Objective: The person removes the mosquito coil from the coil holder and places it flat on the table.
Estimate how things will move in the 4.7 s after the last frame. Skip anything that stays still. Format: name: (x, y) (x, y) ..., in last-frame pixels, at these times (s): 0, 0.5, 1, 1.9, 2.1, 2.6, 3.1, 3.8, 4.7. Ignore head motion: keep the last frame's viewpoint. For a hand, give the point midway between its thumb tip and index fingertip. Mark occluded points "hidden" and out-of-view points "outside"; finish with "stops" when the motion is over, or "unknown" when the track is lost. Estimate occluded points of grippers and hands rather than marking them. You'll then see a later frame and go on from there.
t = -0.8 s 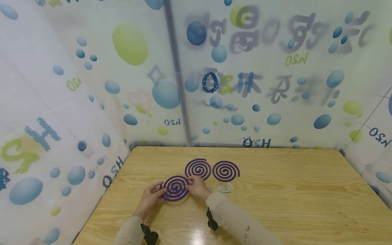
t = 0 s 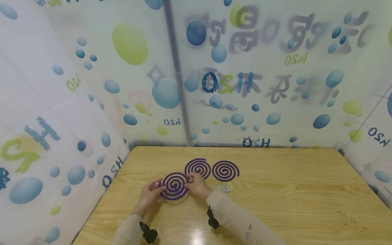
purple spiral mosquito coil: (175, 186) (173, 182) (171, 171) (172, 164) (173, 164) (174, 163) (173, 164) (171, 167) (171, 174)
left hand: (160, 183) (158, 178) (154, 169) (155, 164) (155, 164) (157, 165) (156, 165) (154, 167) (154, 173)
right hand: (182, 182) (181, 177) (179, 167) (180, 161) (181, 160) (182, 160) (181, 162) (180, 167) (180, 175)

